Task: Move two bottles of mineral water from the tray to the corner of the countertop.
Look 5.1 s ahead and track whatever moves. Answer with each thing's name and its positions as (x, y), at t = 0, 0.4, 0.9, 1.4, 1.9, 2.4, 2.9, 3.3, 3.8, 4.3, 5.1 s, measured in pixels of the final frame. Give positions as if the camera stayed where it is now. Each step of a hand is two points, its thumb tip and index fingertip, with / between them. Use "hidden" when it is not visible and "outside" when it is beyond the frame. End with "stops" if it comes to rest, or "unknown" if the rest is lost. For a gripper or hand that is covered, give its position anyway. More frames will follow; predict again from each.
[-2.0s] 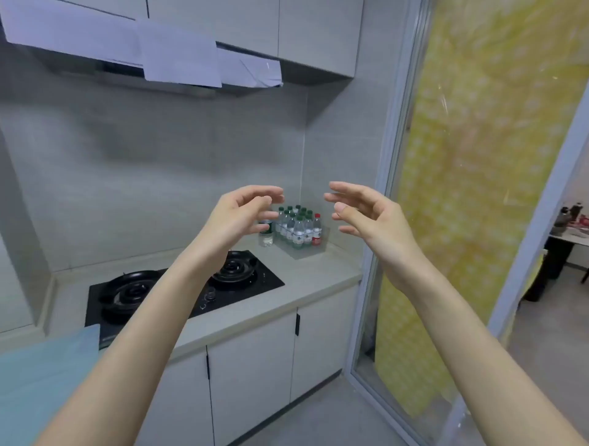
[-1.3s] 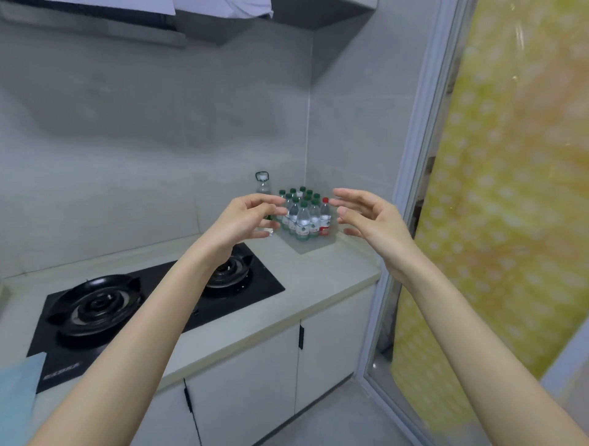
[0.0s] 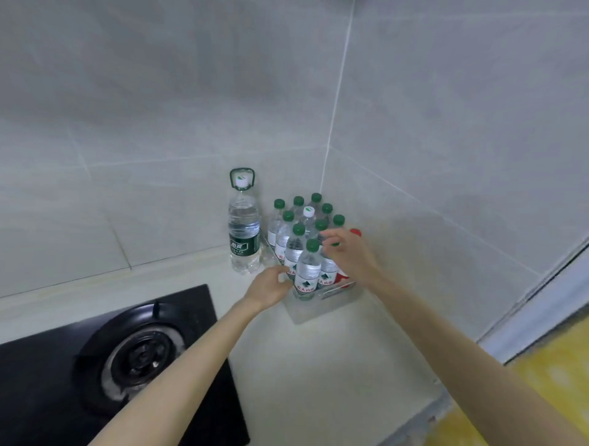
small green-capped water bottle: (308, 270) (308, 270) (306, 270) (304, 234) (276, 238) (263, 244) (251, 254) (214, 264) (188, 322) (191, 350) (192, 375)
small green-capped water bottle: (328, 269) (328, 269) (328, 269) (328, 269) (328, 269) (328, 265) (326, 261) (294, 232) (260, 309) (258, 316) (253, 318)
left hand: (290, 281)/(290, 268) (299, 290)/(296, 275) (295, 301)/(294, 277) (308, 260)/(276, 228) (299, 247)/(269, 221) (291, 249)/(264, 228) (278, 260)/(253, 238) (245, 265)/(211, 248) (223, 320)/(184, 310) (226, 344)/(185, 337) (231, 364)/(188, 362)
right hand: (326, 248)/(319, 236) (308, 255)/(309, 239) (305, 257)/(305, 242) (300, 208)/(300, 185) (289, 196)/(288, 175) (324, 250)/(323, 235) (315, 245)/(321, 232) (280, 208)/(288, 190) (246, 298)/(244, 277) (249, 306)/(240, 283) (251, 340)/(254, 303)

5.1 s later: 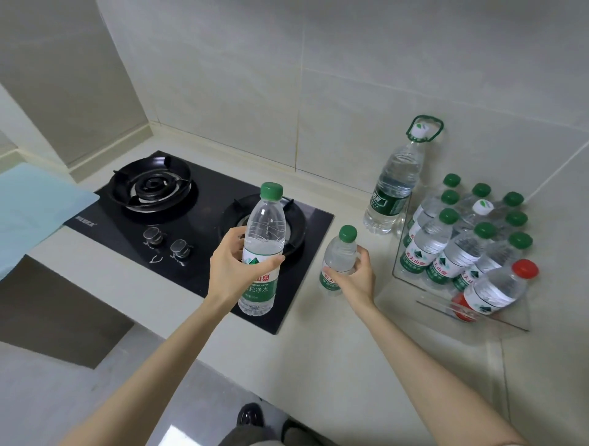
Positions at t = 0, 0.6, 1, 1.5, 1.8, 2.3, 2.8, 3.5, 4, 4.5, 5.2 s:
small green-capped water bottle: (262, 250) (222, 254) (75, 288) outside hidden hidden hidden hidden hidden hidden hidden
small green-capped water bottle: (339, 260) (312, 240) (184, 250) outside outside outside hidden hidden hidden hidden hidden
left hand: (281, 260)/(259, 234) (245, 263)/(213, 237) (109, 295)/(54, 274) outside unknown
right hand: (322, 272)/(347, 249) (298, 252)/(318, 218) (171, 269)/(188, 218) outside outside unknown

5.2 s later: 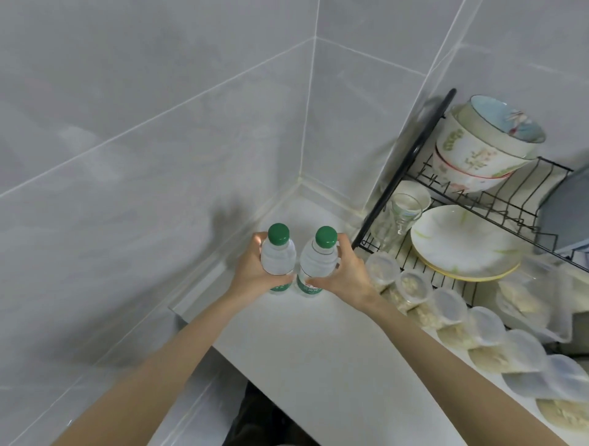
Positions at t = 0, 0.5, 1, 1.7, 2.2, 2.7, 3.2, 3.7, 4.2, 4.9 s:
small green-capped water bottle: (278, 259) (278, 262) (277, 252) (276, 206) (290, 186) (292, 194) (289, 199) stops
small green-capped water bottle: (317, 262) (317, 265) (320, 230) (307, 178) stops
left hand: (294, 275)/(275, 244) (284, 248)/(292, 222) (283, 233)/(285, 217) (278, 184)/(281, 170) (298, 161)/(299, 148) (295, 172)/(299, 153) (279, 159)/(281, 129) (270, 179)/(278, 131) outside/(366, 378) unknown
right hand: (305, 279)/(325, 242) (319, 253)/(311, 235) (322, 209)/(318, 195) (309, 154)/(304, 140) (330, 158)/(329, 136) (335, 167)/(334, 144) (352, 182)/(352, 154) (379, 225)/(380, 181) outside unknown

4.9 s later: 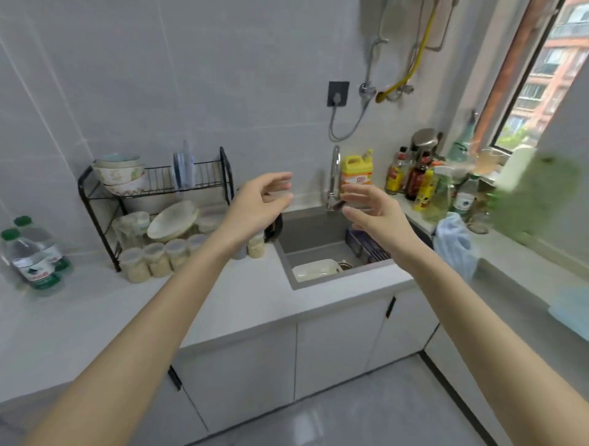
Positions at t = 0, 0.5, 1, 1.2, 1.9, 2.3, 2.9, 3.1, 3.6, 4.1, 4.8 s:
left hand: (289, 197)/(292, 175) outside outside outside unknown
right hand: (342, 207)/(342, 186) outside outside outside unknown

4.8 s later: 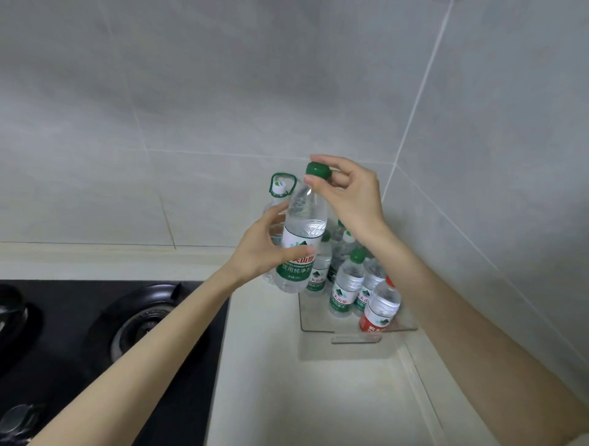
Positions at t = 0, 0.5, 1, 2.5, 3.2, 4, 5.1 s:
small green-capped water bottle: (303, 230) (277, 239) (280, 240) (142, 268) hidden hidden hidden
small green-capped water bottle: (347, 283) (347, 283) (347, 284) (236, 260) outside hidden hidden
left hand: (312, 251)/(296, 205) (294, 254)/(271, 215) (296, 254)/(274, 218) (176, 285)/(120, 242) unknown
right hand: (305, 179)/(311, 158) (310, 185)/(309, 166) (352, 265)/(351, 246) (216, 201)/(222, 175) unknown

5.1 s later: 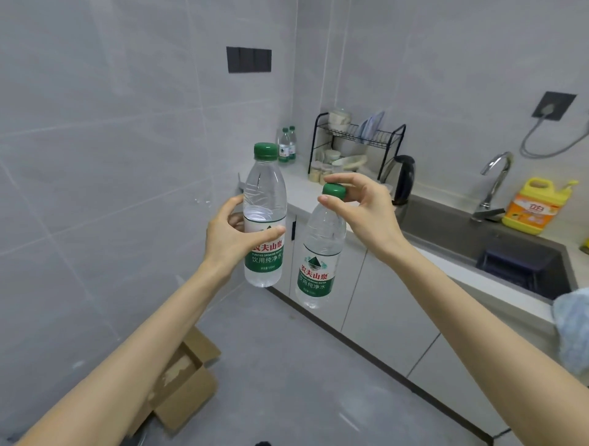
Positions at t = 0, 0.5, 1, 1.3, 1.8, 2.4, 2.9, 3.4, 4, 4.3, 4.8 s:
small green-capped water bottle: (265, 217) (268, 160) (291, 152) (297, 152) (297, 164) (296, 164) (296, 164) (290, 147) (296, 139) (297, 139) (293, 122)
small green-capped water bottle: (321, 248) (306, 183) (316, 168) (317, 165) (315, 172) stops
left hand: (282, 231)/(255, 198) (278, 170)/(263, 152) (298, 159)/(285, 147) (303, 160)/(293, 147) (303, 170)/(295, 160) (292, 166)/(289, 158) (271, 149)/(272, 144) (274, 156)/(276, 154) (274, 169)/(278, 170) (279, 168)/(282, 167) (287, 163)/(288, 162)
right hand: (320, 199)/(325, 181) (303, 148)/(308, 139) (312, 145)/(315, 137) (313, 148)/(315, 141) (315, 158)/(315, 152) (305, 149)/(305, 144) (293, 154)/(293, 150) (291, 138)/(292, 135) (297, 132)/(298, 130) (300, 132)/(301, 129) (300, 128)/(299, 126)

